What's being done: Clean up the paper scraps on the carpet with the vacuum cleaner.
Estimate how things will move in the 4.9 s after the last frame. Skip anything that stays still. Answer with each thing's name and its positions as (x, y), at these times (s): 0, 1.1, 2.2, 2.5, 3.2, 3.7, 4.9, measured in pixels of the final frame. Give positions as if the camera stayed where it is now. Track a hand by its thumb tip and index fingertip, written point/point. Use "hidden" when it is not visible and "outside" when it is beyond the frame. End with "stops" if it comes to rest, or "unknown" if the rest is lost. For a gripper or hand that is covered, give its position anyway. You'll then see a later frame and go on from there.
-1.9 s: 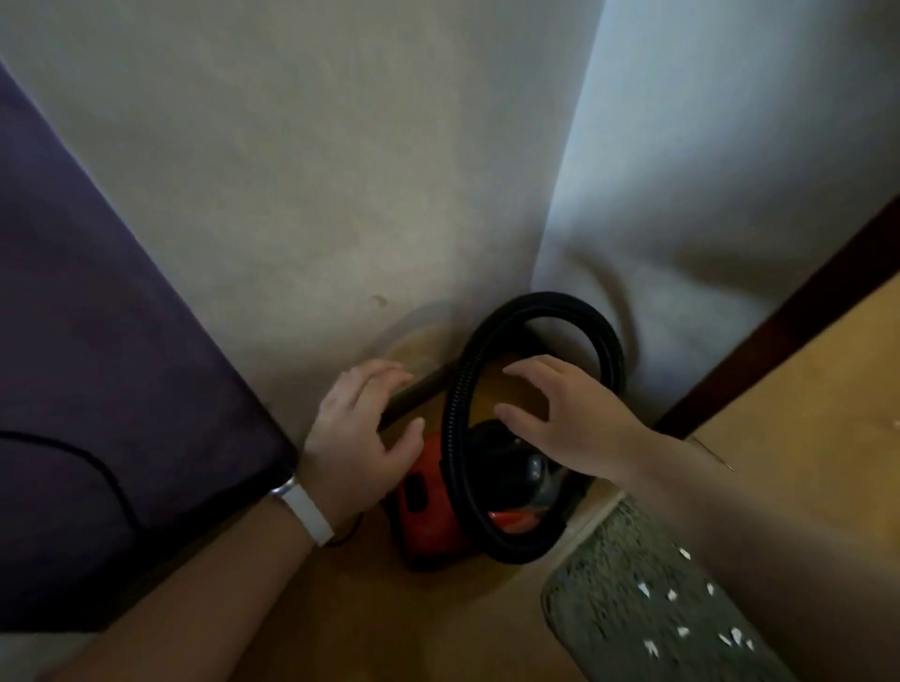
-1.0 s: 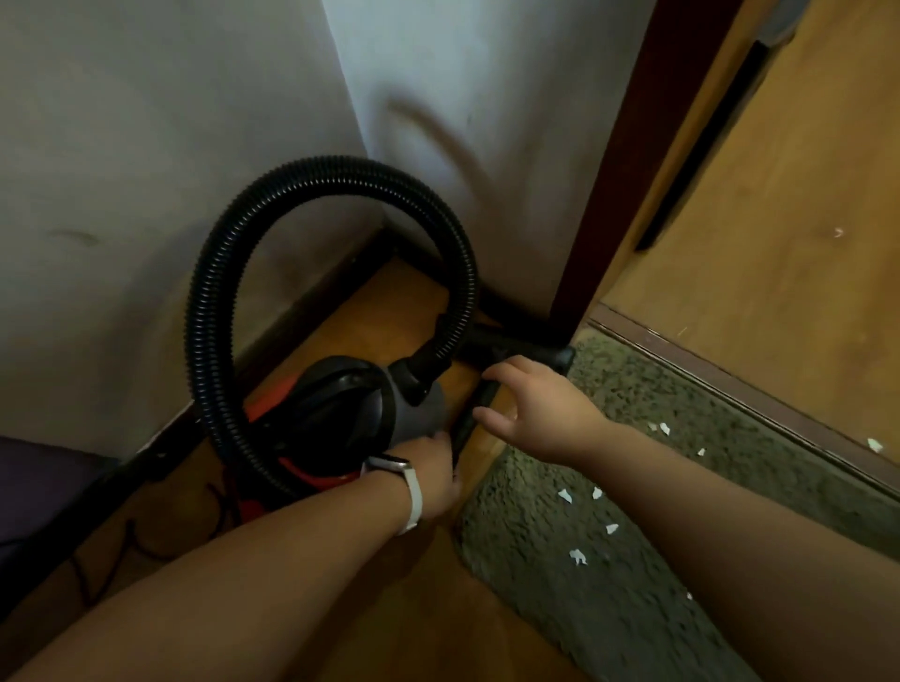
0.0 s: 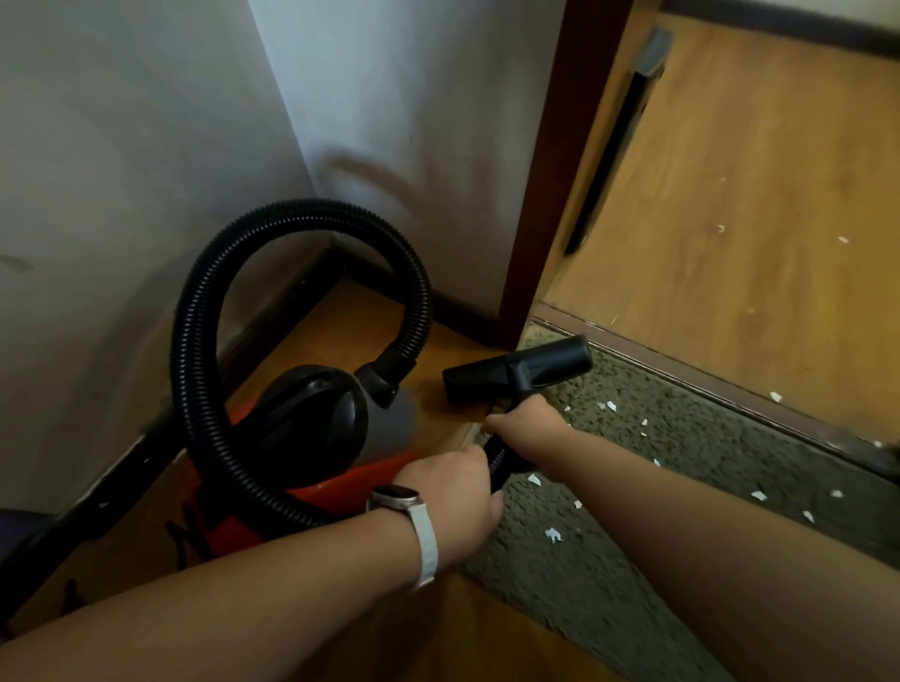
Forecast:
black vacuum hose with floor nozzle: (503, 443) (759, 373) (730, 372) (795, 378) (899, 460) (763, 388) (674, 451)
red and black vacuum cleaner body: (298, 450) (298, 450) (298, 450) (298, 450) (298, 450) (298, 450) (345, 446)
left hand: (503, 481)/(481, 465) (636, 564)/(581, 512) (528, 347)/(538, 328) (597, 142)/(581, 131) (742, 356)/(726, 329) (752, 451)/(724, 452) (439, 378)/(413, 357)
right hand: (484, 425)/(512, 414) (720, 409)/(726, 383) (741, 339)/(705, 378) (683, 422)/(684, 405) outside (797, 318)/(793, 301) (704, 469)/(713, 453)

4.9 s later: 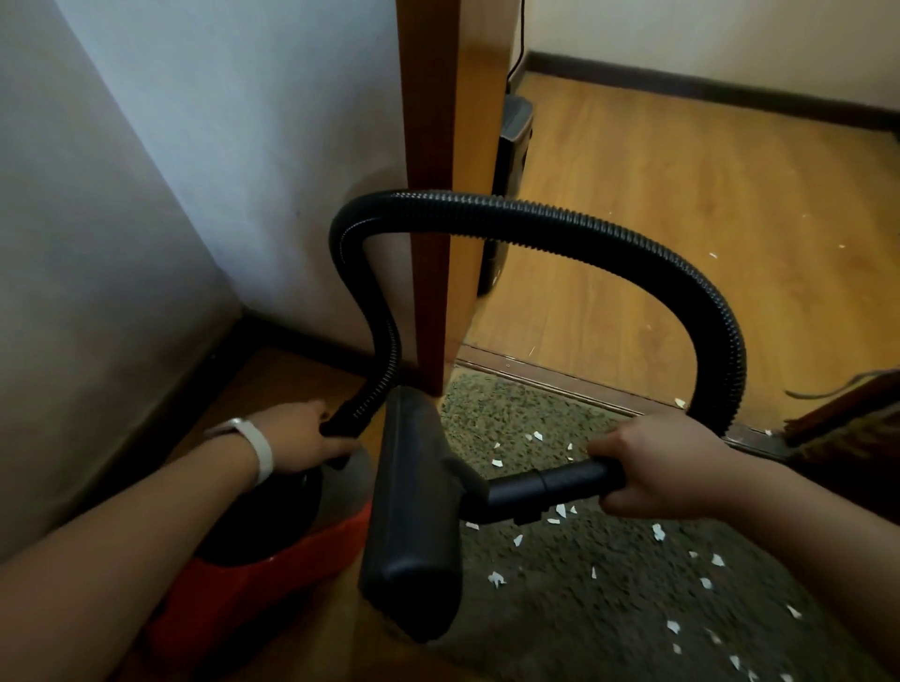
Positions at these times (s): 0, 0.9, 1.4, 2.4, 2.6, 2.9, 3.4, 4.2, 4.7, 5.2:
black vacuum hose with floor nozzle: (570, 482) (779, 434) outside (835, 377) outside (821, 423) (792, 445) (750, 468) (727, 473) (699, 526)
red and black vacuum cleaner body: (267, 527) (250, 542) (314, 484) stops
left hand: (353, 442)/(327, 422) (358, 442)/(361, 424) (385, 418)/(378, 374) (807, 644)/(784, 602) (705, 660)/(686, 625) outside (664, 528)/(655, 504) (581, 335)/(562, 346) (602, 433)/(580, 406) (594, 493)/(571, 464)
right hand: (598, 494)/(606, 477) (770, 541)/(775, 536) (893, 513)/(884, 502) (784, 413)/(791, 405) (879, 431)/(889, 417) (802, 460)/(806, 450) (790, 485)/(779, 459) (749, 508)/(755, 493) (729, 505)/(722, 505) (703, 557)/(711, 572)

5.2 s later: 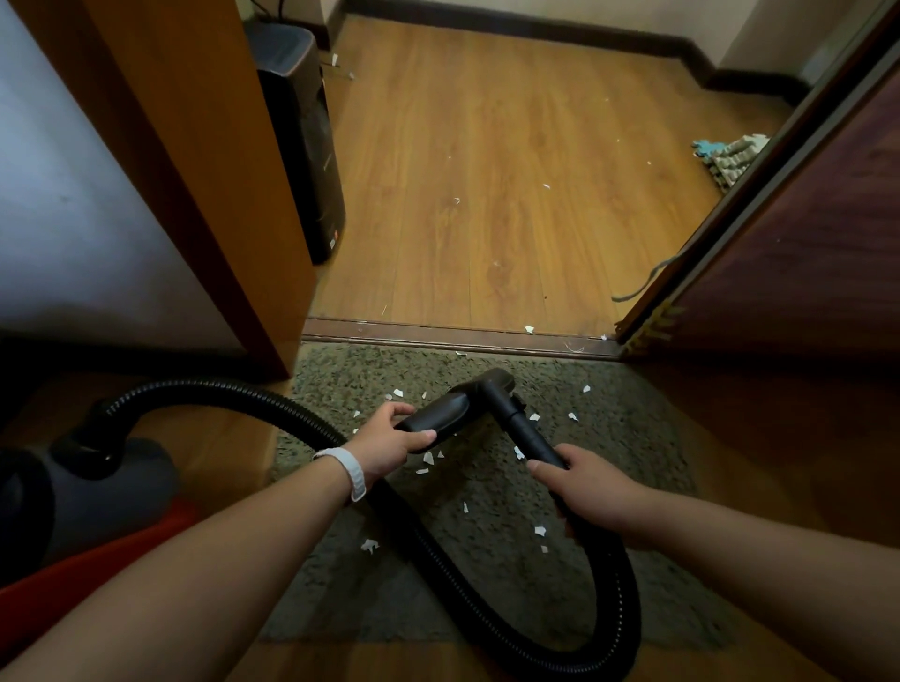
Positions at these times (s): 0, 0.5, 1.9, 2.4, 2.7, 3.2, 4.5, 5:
black vacuum hose with floor nozzle: (527, 437) (526, 426) (535, 437) (516, 420) (418, 414) (282, 420) (171, 415) (193, 404)
left hand: (435, 435)/(416, 412) (466, 445)/(428, 423) (463, 456)/(416, 428) (375, 455)/(354, 387) (244, 484)/(238, 428) outside outside outside
right hand: (526, 465)/(538, 475) (528, 460)/(535, 468) (531, 461)/(545, 459) (514, 444)/(524, 436) (422, 437)/(431, 430) (292, 451)/(299, 433) (173, 446)/(187, 429) (193, 433)/(205, 415)

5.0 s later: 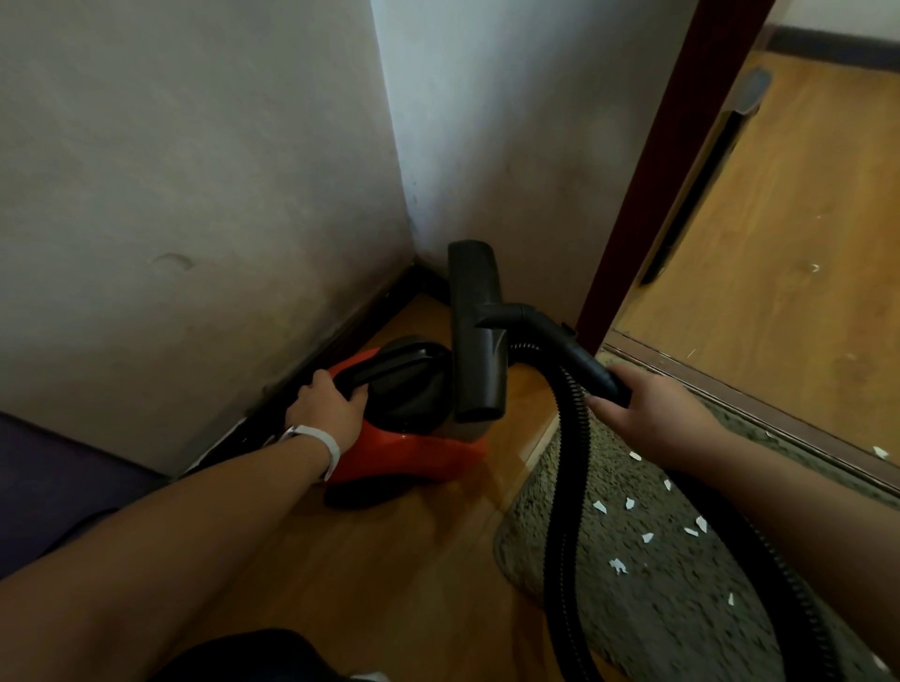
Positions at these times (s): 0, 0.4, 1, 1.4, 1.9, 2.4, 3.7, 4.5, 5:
black vacuum hose with floor nozzle: (593, 375) (612, 372) (619, 383) (620, 379) (734, 430) (870, 487) (789, 570) (742, 498) (835, 547)
left hand: (364, 380)/(334, 392) (364, 385)/(320, 385) (365, 383)/(315, 402) (362, 385)/(322, 401) (525, 447)/(505, 405) (606, 567)/(642, 511) (597, 517)/(585, 486) (614, 488)/(586, 451) (639, 489)/(597, 447)
right hand: (587, 398)/(595, 387) (605, 396)/(613, 381) (615, 409)/(627, 397) (617, 404)/(629, 391) (728, 461)/(742, 450) (854, 510)/(863, 503) (782, 597)/(797, 595) (738, 520)/(754, 520) (819, 570)/(832, 567)

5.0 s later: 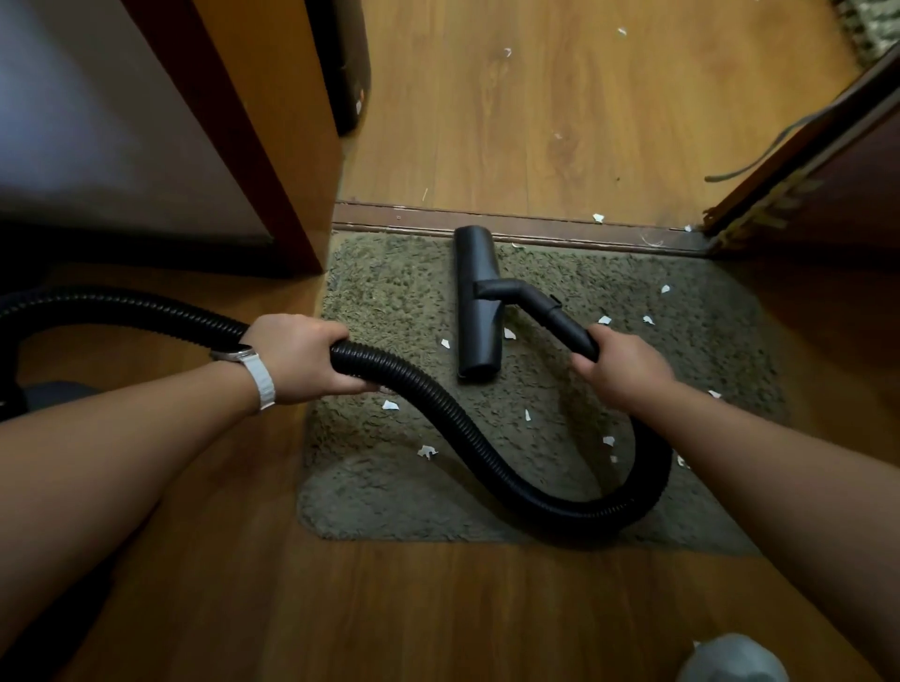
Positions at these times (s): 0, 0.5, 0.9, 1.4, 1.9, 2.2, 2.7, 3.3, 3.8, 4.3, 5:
black vacuum hose with floor nozzle: (570, 332) (598, 340) (496, 348) (468, 366) (513, 383) (512, 381) (508, 390) (485, 417) (569, 390) (491, 406) (590, 372)
left hand: (380, 384)/(333, 357) (403, 385)/(354, 356) (383, 411)/(336, 378) (350, 449)/(306, 413) (375, 466)/(357, 427) (365, 524)/(366, 466) (380, 454)/(335, 428) (368, 471)/(325, 445) (375, 457)/(332, 432) (374, 456)/(331, 430) (388, 439)/(347, 411)
right hand: (572, 354)/(581, 344) (596, 362)/(608, 356) (507, 365)/(519, 354) (482, 385)/(493, 369) (524, 403)/(537, 392) (525, 401)/(537, 390) (521, 405)/(529, 392) (503, 434)/(516, 415) (578, 409)/(589, 399) (503, 424)/(515, 407) (594, 394)/(605, 388)

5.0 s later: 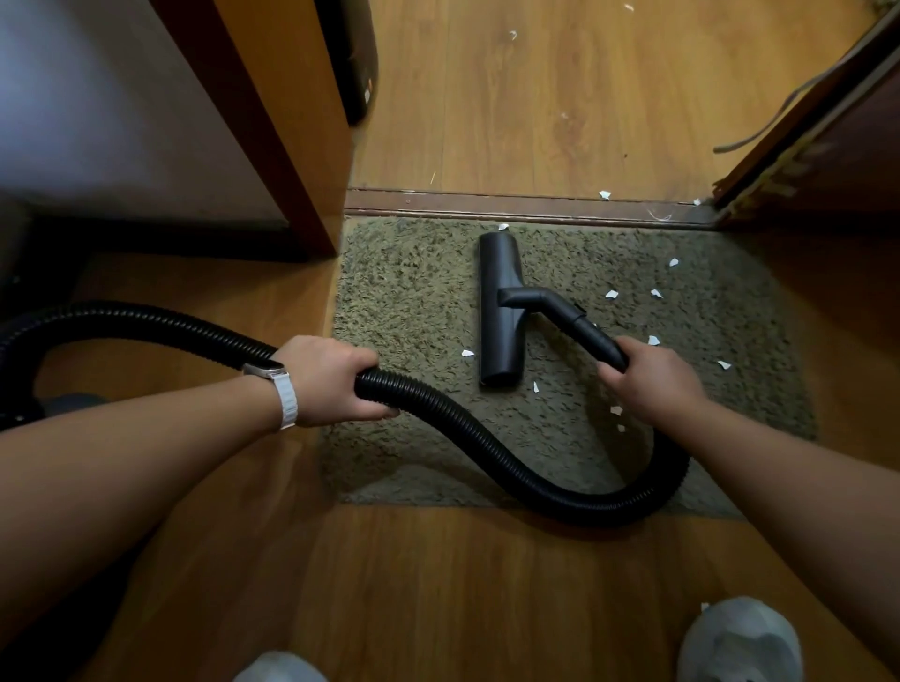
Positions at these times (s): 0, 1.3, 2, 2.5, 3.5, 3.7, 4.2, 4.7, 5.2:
black vacuum hose with floor nozzle: (593, 339) (524, 383) (558, 360) (629, 328) (627, 282) (665, 278) (706, 273) (650, 267) (595, 254)
left hand: (400, 403)/(361, 378) (399, 433)/(367, 400) (413, 434)/(383, 399) (433, 390)/(391, 363) (529, 372)/(474, 357) (534, 353)/(480, 339) (559, 352)/(502, 341) (551, 348)/(497, 335) (504, 332)/(452, 328)
right hand: (600, 364)/(611, 358) (545, 400)/(541, 370) (569, 381)/(574, 355) (637, 352)/(652, 347) (628, 301)/(638, 292) (656, 299)/(663, 292) (700, 296)/(709, 292) (649, 288)/(655, 279) (598, 275)/(608, 266)

